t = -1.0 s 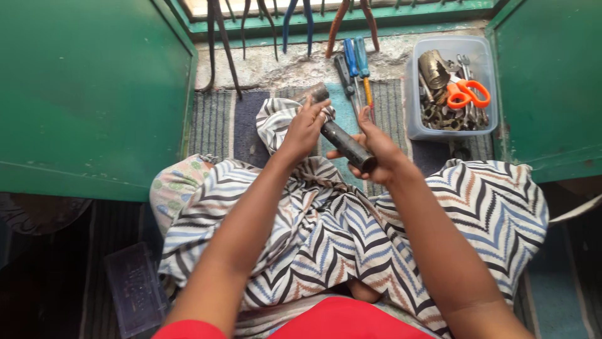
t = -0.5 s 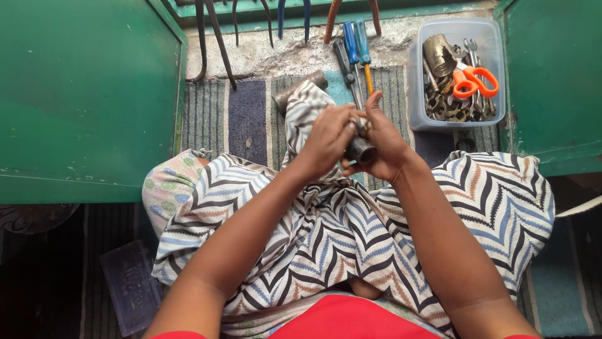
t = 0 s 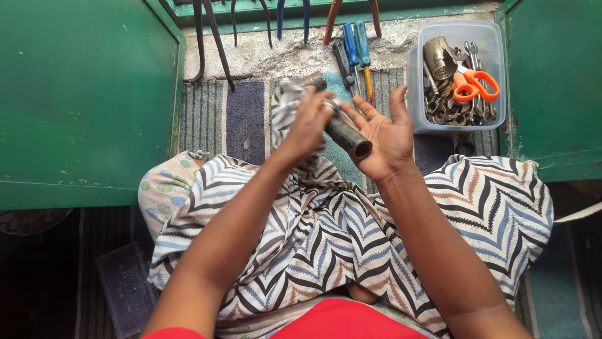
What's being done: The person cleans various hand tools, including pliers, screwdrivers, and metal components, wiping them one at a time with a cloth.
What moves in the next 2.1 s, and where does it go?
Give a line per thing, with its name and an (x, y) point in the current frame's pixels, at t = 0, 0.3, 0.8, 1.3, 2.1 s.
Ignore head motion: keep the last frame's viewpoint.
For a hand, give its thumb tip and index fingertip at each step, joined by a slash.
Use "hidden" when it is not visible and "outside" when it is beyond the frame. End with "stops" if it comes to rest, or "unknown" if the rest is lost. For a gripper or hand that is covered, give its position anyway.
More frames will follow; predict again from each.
hammer with dark hollow metal handle: (335, 126) (333, 119) (307, 113) (321, 122) (323, 110)
white zigzag-striped cloth: (290, 115) (317, 115) (312, 117) (324, 123) (319, 143)
left hand: (326, 104)/(332, 92) (382, 161)/(371, 131) (337, 97)/(333, 103) (327, 92)/(339, 115) (297, 85)/(333, 105)
right hand: (407, 88)/(353, 97) (419, 85)/(351, 92) (360, 114)/(334, 82) (305, 154)/(306, 127) (327, 150)/(317, 112)

